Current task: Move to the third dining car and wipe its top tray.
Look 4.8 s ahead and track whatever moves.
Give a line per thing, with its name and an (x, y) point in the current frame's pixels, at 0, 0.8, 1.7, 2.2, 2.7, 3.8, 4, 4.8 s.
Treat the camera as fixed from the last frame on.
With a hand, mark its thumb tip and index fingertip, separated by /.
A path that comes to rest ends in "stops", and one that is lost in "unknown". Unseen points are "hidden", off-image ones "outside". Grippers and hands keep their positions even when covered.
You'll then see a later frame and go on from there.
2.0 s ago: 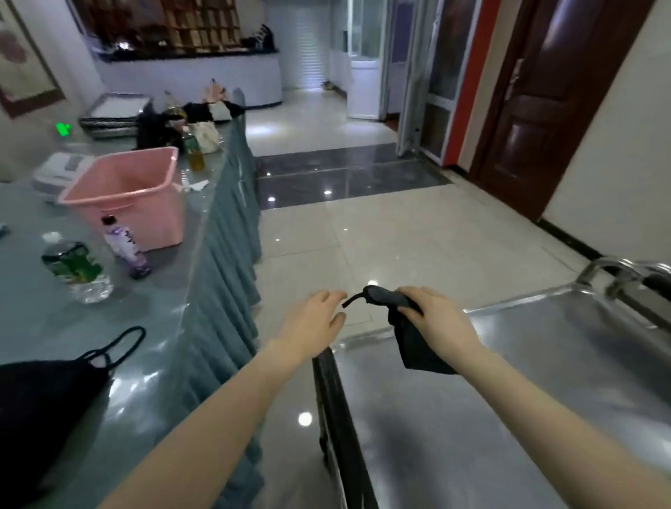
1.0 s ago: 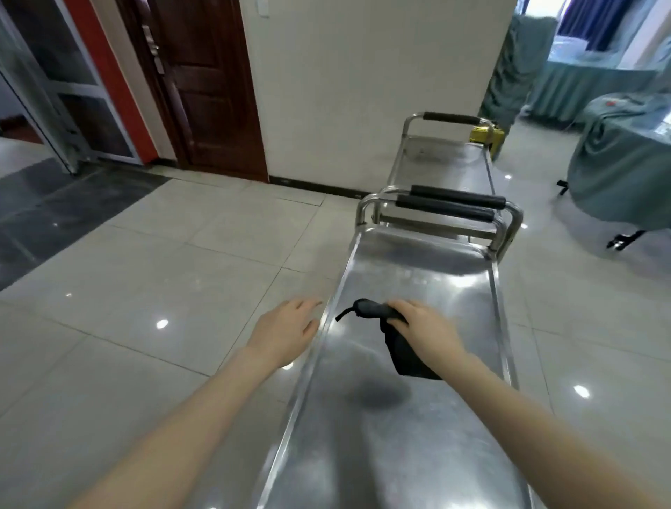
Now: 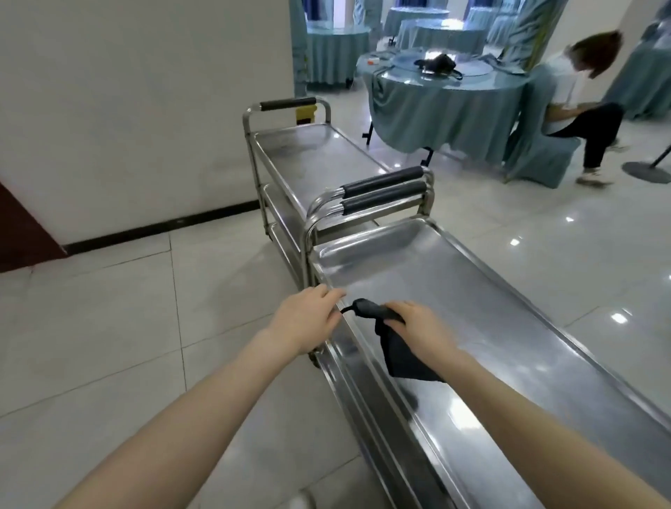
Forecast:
dark gray cleaning cloth: (396, 338) (379, 312) (318, 431) (355, 418) (362, 418) (334, 378) (359, 366) (350, 352)
left hand: (339, 304)/(345, 285) (348, 260)/(364, 254) (308, 379)/(321, 376) (330, 391)/(338, 389) (319, 382)/(328, 379) (314, 368)/(320, 362) stops
right hand: (387, 319)/(381, 316) (385, 293)/(386, 289) (325, 419)/(329, 415) (355, 420)/(363, 413) (355, 406)/(368, 400) (324, 377)/(331, 368) (352, 356)/(361, 350) (340, 343)/(348, 336)

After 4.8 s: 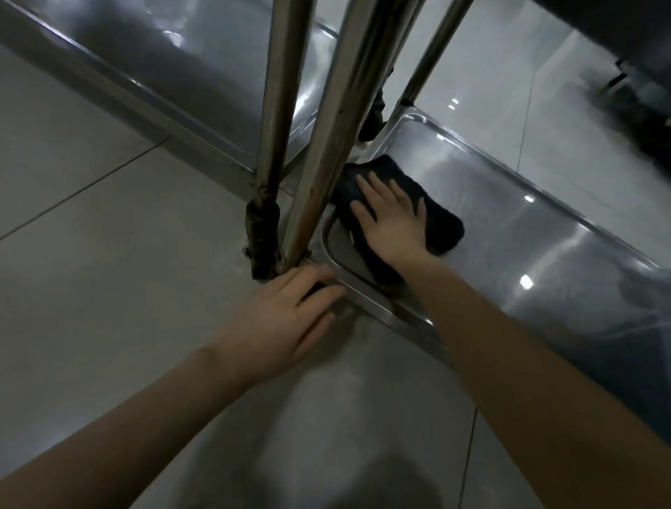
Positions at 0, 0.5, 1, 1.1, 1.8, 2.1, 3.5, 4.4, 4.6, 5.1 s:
dark gray cleaning cloth: (393, 215) (487, 249) (520, 336) (540, 303) (609, 344) (649, 453) outside outside outside (669, 372)
left hand: (330, 312)/(338, 288) (358, 318)/(366, 290) (448, 348)/(442, 332) (448, 356)/(438, 338) (519, 370)/(524, 343) (578, 402)/(582, 365) (606, 423)/(608, 401) (614, 426)/(611, 403) (602, 420)/(610, 401) (604, 421)/(604, 397)
right hand: (357, 202)/(359, 179) (457, 225)/(466, 211) (493, 319)/(493, 286) (512, 278)/(518, 258) (587, 313)/(595, 298) (627, 447)/(608, 403) outside (650, 368)/(645, 341) outside (651, 359)/(636, 329)

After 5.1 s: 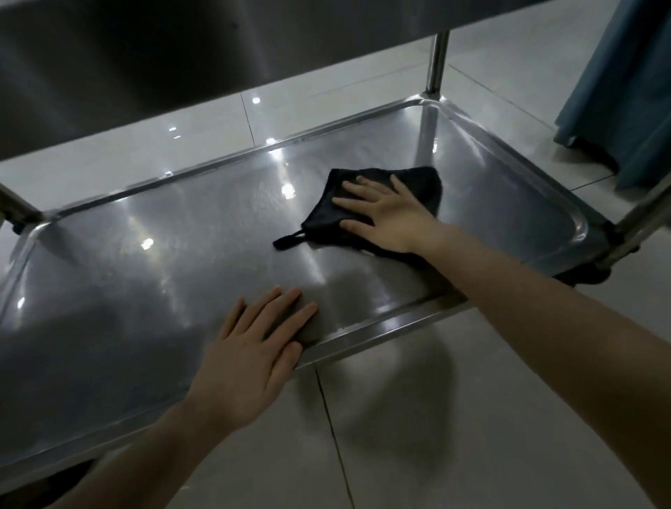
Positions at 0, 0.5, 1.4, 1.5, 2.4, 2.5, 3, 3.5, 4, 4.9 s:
dark gray cleaning cloth: (375, 208) (364, 258) (416, 296) (452, 294) (255, 295) (166, 317) (231, 277) outside (175, 384) (348, 337)
left hand: (296, 340)/(311, 304) (292, 344)/(297, 309) (179, 414)/(195, 378) (143, 426)/(166, 398) outside/(5, 469) outside outside outside outside (80, 496)/(95, 451)
right hand: (343, 220)/(336, 199) (326, 277)/(324, 243) (399, 318)/(394, 279) (428, 308)/(429, 271) (218, 300)/(230, 265) (128, 334)/(138, 296) (197, 284)/(211, 252) outside (161, 423)/(157, 376) (357, 376)/(322, 339)

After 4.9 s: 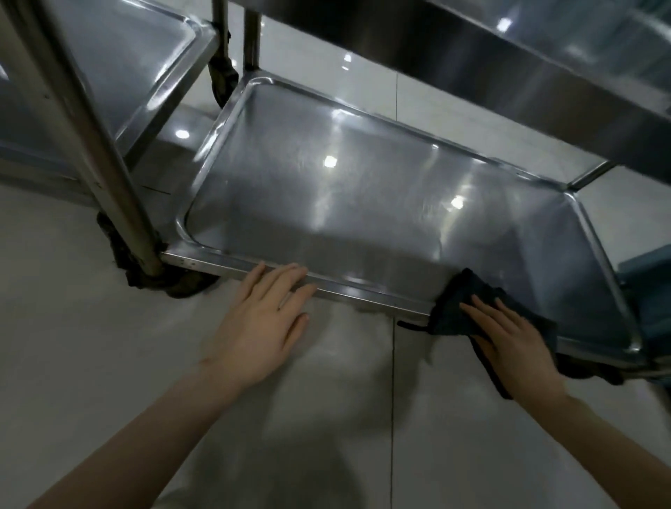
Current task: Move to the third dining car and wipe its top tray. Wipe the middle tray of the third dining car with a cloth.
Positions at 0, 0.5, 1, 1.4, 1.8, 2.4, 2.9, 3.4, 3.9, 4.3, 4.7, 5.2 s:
dark gray cleaning cloth: (488, 323) outside hidden hidden hidden hidden hidden hidden hidden hidden hidden hidden
left hand: (303, 314)/(306, 290) outside/(63, 457) unknown
right hand: (476, 350)/(465, 314) outside/(363, 504) unknown

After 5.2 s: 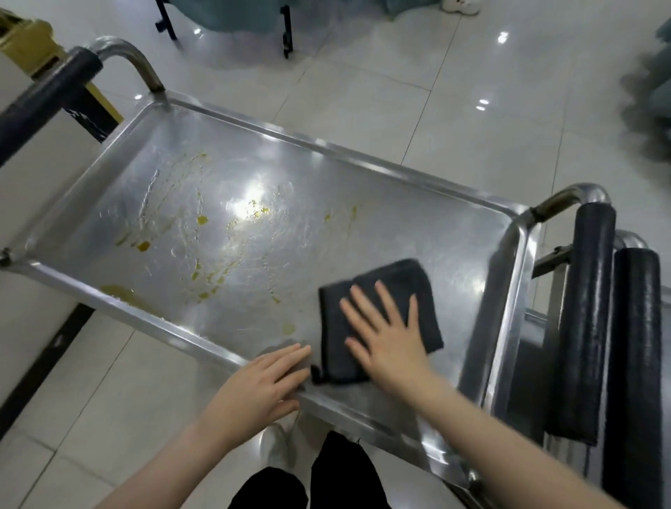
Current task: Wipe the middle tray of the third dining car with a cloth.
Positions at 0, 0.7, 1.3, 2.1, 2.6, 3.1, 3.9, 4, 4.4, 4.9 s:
dark gray cleaning cloth: (379, 320) (362, 225) (343, 207) (315, 180) (270, 301) (257, 234) (189, 282) (182, 294) (174, 216) (152, 207)
left hand: (299, 407)/(304, 376) (248, 376)/(268, 359) (239, 384)/(260, 365) (236, 366)/(259, 360) (177, 375)/(198, 359) (147, 382)/(178, 354) (49, 349)/(78, 320) (42, 347)/(76, 319) (30, 332)/(67, 308) (37, 291)/(63, 274)
right hand: (348, 341)/(346, 303) (335, 232)/(339, 204) (316, 213)/(319, 187) (287, 184)/(295, 161) (245, 321)/(242, 287) (230, 240)/(240, 211) (159, 296)/(170, 262) (148, 314)/(163, 278) (134, 221)/(159, 192) (105, 226)/(133, 191)

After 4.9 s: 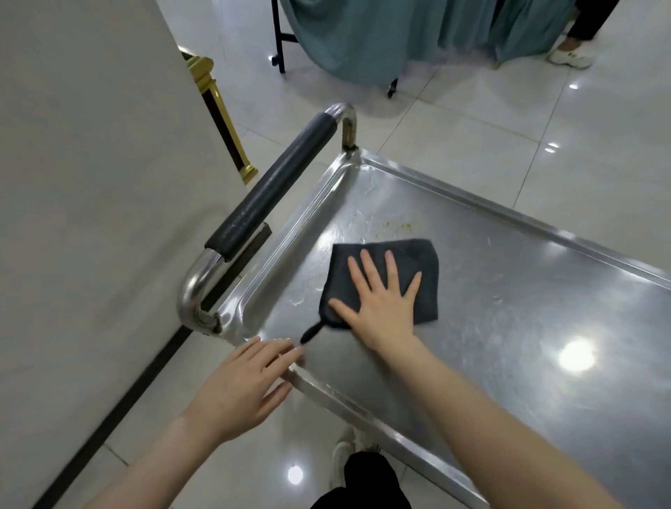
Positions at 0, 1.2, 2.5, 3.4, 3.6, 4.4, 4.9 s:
dark gray cleaning cloth: (381, 282) (354, 214) (398, 206) (367, 193) (456, 243) (561, 298) (492, 253)
left hand: (291, 380)/(300, 354) (291, 225)/(305, 200) (329, 156)/(346, 144) (326, 164)/(341, 146) (327, 170)/(343, 147) (428, 239)/(435, 217) (443, 232)/(438, 215)
right hand: (334, 300)/(354, 259) (312, 226)/(330, 195) (382, 185)/(415, 174) (337, 183)/(358, 162) (433, 227)/(465, 209) (536, 277)/(568, 263) (469, 239)/(488, 216)

